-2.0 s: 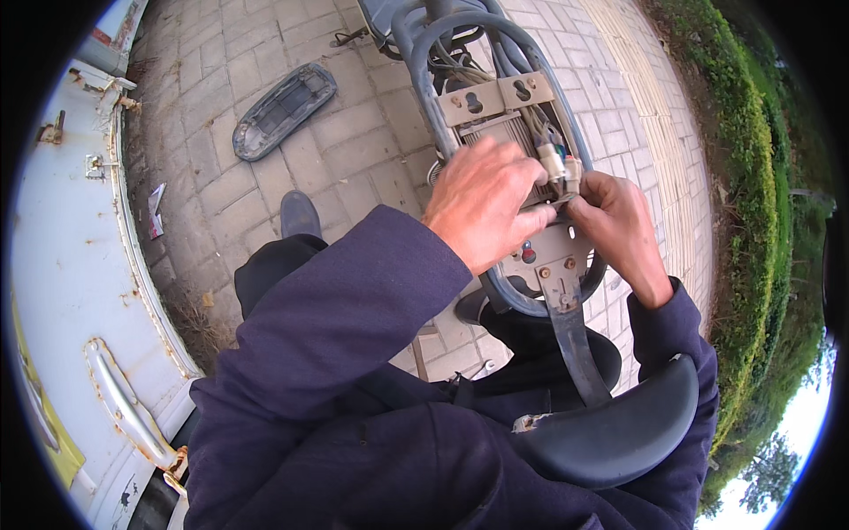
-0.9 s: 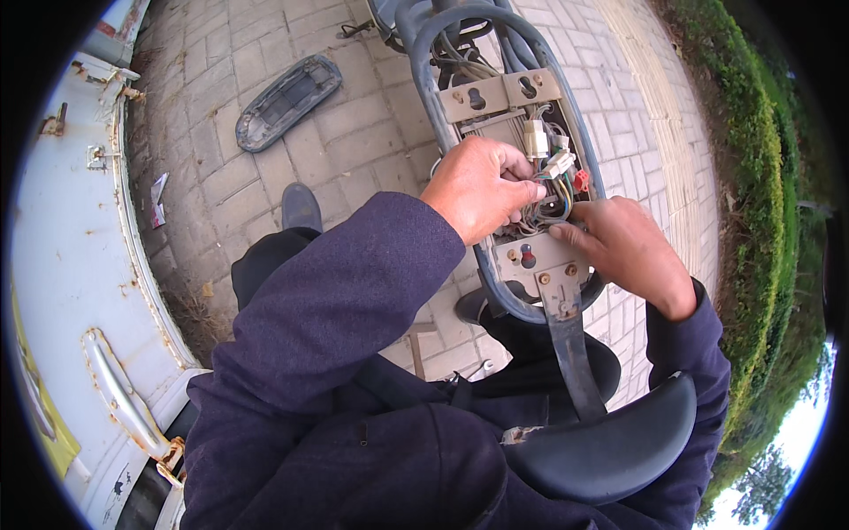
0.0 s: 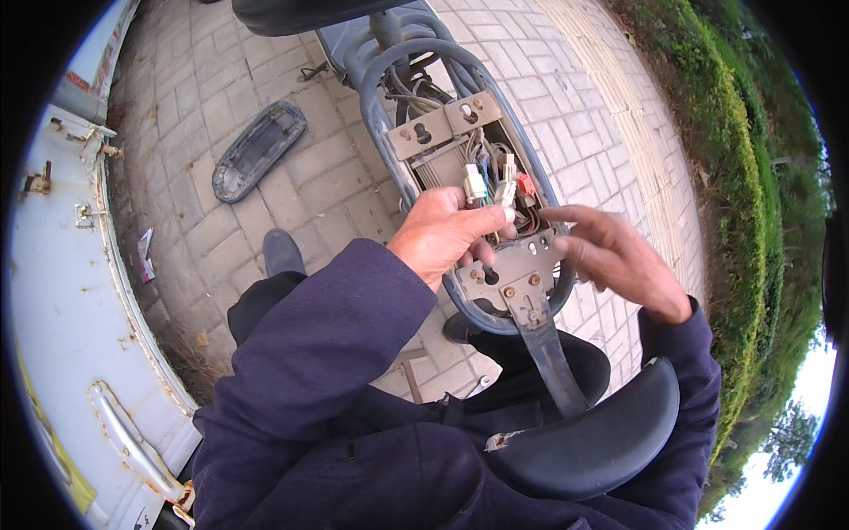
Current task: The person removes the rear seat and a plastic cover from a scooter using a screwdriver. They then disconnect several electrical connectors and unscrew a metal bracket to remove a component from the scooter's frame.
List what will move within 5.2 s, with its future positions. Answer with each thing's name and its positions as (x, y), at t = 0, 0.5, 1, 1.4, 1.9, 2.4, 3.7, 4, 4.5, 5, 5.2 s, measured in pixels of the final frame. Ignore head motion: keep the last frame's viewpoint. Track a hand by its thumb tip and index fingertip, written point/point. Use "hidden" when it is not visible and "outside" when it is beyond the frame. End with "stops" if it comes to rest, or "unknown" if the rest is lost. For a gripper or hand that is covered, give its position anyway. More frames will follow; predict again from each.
wire bundle with plastic connectors: (494, 193) (486, 194) (486, 192) (488, 190) (495, 188) (482, 182) (494, 185) (479, 179) (465, 184) (457, 186) (455, 184)
left hand: (510, 219)/(505, 215) (502, 219)/(494, 214) (501, 220)/(494, 215) (500, 220)/(493, 217) (503, 223)/(498, 213) (501, 192)/(473, 162) (483, 187)/(460, 166) (480, 177)/(463, 159) (483, 192)/(470, 156) (463, 186)/(457, 161) (458, 180)/(455, 152)
right hand: (554, 250)/(539, 223) (529, 232)/(526, 197) (521, 196)/(509, 145) (522, 188)/(523, 162) (519, 202)/(523, 181) (510, 189)/(507, 165) (522, 209)/(536, 187) (491, 231)/(501, 192) (563, 202)/(556, 181) (547, 232)/(547, 218) (531, 245)/(529, 236)

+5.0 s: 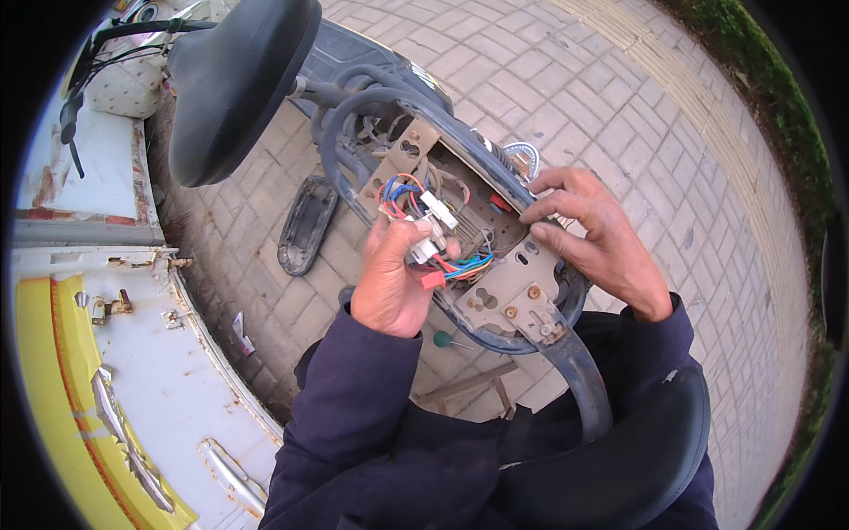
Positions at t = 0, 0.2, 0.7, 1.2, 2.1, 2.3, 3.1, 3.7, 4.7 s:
wire bundle with plastic connectors: (424, 225) (422, 224) (441, 215) (472, 197) (481, 195) (477, 198) (477, 189) (489, 181) (482, 167)
left hand: (425, 225)/(421, 199) (416, 222)/(416, 191) (426, 191)/(437, 174) (448, 230)/(452, 193) (475, 274)/(469, 267) (475, 275)/(463, 268) (489, 220)/(481, 211) (484, 207)/(475, 203) (493, 204)/(480, 201)
right hand: (538, 233)/(533, 217) (532, 250)/(528, 242) (515, 262)/(524, 231) (503, 243)/(495, 216) (499, 246)/(496, 222) (498, 254)/(496, 223) (502, 232)/(505, 205) (519, 301)/(488, 267) (525, 270)/(516, 254)

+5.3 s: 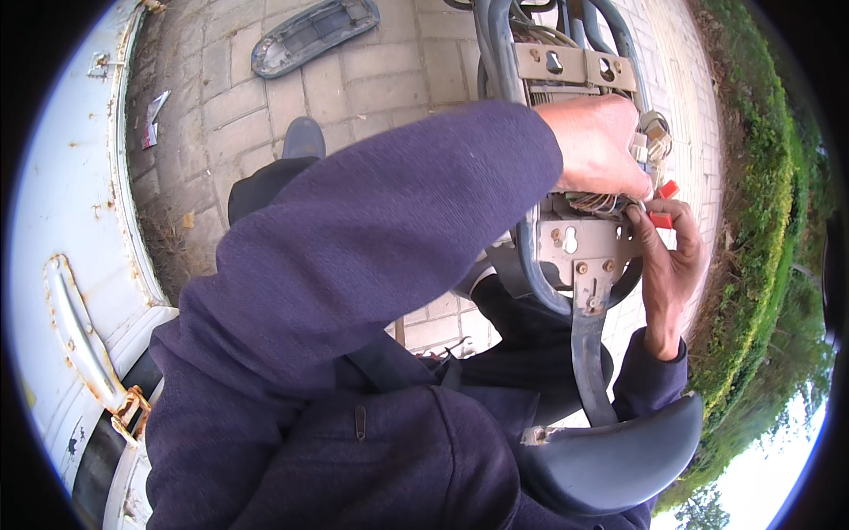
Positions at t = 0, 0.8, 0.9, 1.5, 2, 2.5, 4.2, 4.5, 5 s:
left hand: (630, 198)/(603, 158) (624, 196)/(610, 160) (633, 195)/(618, 166) (646, 159)/(617, 145) (597, 189)/(602, 136) (555, 164)/(579, 136) (622, 164)/(598, 142) (635, 159)/(617, 135) (636, 168)/(611, 139)
right hand: (634, 212)/(643, 207) (616, 222)/(664, 191) (614, 216)/(665, 180) (606, 189)/(681, 145) (610, 184)/(646, 148) (597, 185)/(654, 141) (605, 155)/(652, 98) (611, 175)/(679, 127) (611, 157)/(640, 127)

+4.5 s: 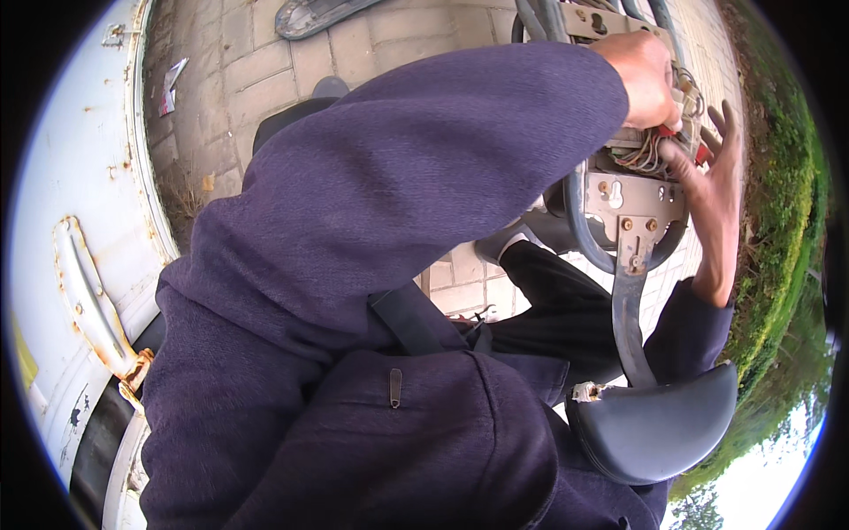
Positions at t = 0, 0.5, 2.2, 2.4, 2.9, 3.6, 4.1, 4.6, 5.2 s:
wire bundle with plastic connectors: (681, 106) (685, 114) (674, 122) (674, 122) (674, 122) (674, 122) (672, 124) (669, 121) (677, 115)
green-handled screwdriver: hidden hidden (400, 190) (399, 187) (417, 192) (423, 254) (562, 317) (797, 332) (666, 216)
left hand: (673, 126)/(655, 103) (675, 135)/(650, 106) outside outside (485, 34)/(471, 18) (604, 151)/(617, 116) (618, 130)/(626, 106) (631, 133)/(634, 107) (640, 139)/(646, 118)
right hand: (652, 138)/(714, 103) (652, 122)/(677, 98) (397, 220)/(413, 196) (382, 213)/(391, 184) (412, 205)/(409, 193) (410, 262)/(428, 254) (545, 326)/(557, 305) (780, 327)/(805, 304) (645, 229)/(657, 173)

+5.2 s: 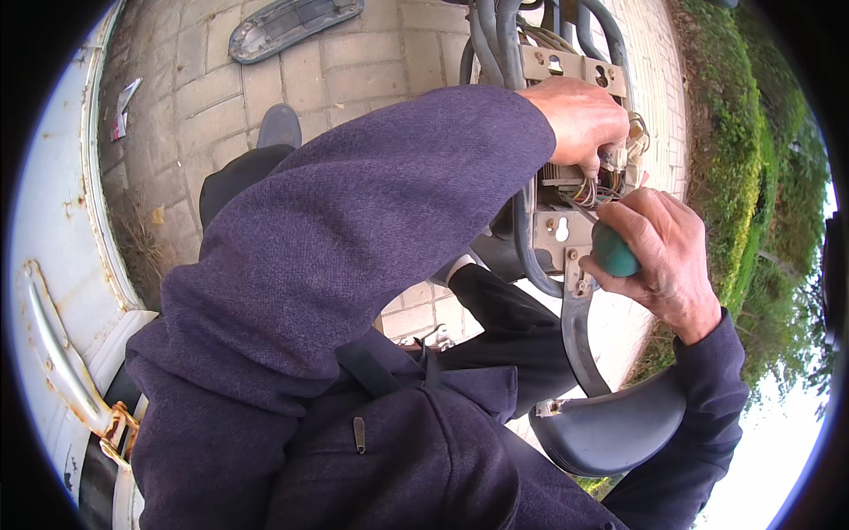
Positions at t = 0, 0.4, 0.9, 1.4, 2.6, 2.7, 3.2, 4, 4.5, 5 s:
green-handled screwdriver: (612, 246) (595, 234) (598, 231) (595, 233) (584, 231) (589, 224) (589, 212) (585, 212) (588, 217) (594, 209)
left hand: (587, 171)/(592, 150) (591, 169)/(597, 145) (599, 167)/(609, 147) (601, 167)/(610, 146) (600, 161)/(610, 145) (598, 159)/(610, 145) (599, 149)/(603, 142) (592, 156)/(595, 143) (586, 165)/(593, 144) (552, 102)/(528, 113)
right hand: (592, 258)/(604, 212) (580, 244)/(580, 200) (585, 233)/(585, 196) (577, 234)/(581, 198) (575, 229)/(576, 197) (572, 226)/(579, 191) (557, 214)/(585, 168) (558, 219)/(579, 171) (566, 229)/(589, 188) (566, 211)/(599, 190)

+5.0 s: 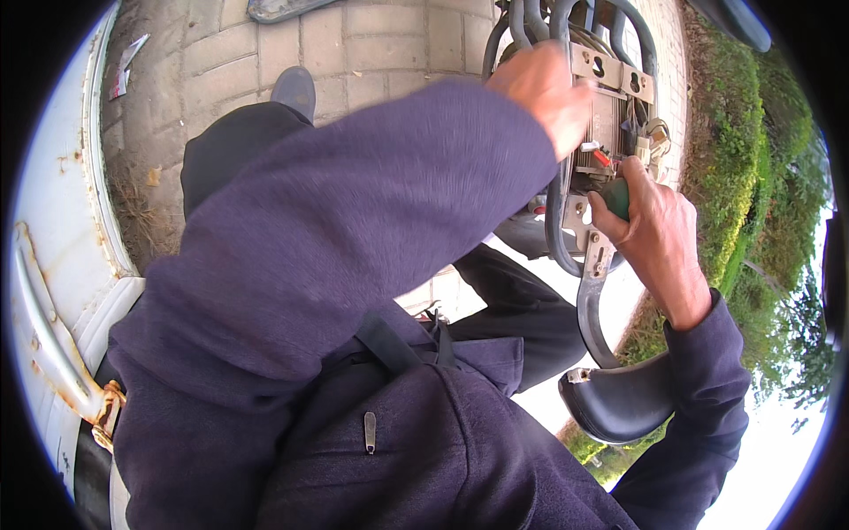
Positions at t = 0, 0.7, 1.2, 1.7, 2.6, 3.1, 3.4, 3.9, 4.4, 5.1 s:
green-handled screwdriver: (616, 199) (614, 207) (615, 204) (615, 203) (616, 198) (602, 194) (604, 199) (596, 197) hidden hidden
left hand: (590, 97)/(563, 103) (565, 109)/(598, 147) (576, 116)/(593, 148) (579, 118)/(592, 157) (579, 115)/(591, 158) (577, 116)/(587, 155) (576, 117)/(583, 151) (575, 113)/(585, 155) (574, 118)/(575, 149) (576, 121)/(573, 148)
right hand: (592, 198)/(623, 182) (604, 212)/(618, 183) (603, 203)/(624, 188) (597, 205)/(621, 188) (591, 202)/(630, 183) (593, 200)/(608, 175) (589, 200)/(610, 175) (588, 201)/(607, 172) (585, 212)/(598, 185) (589, 204)/(601, 187)

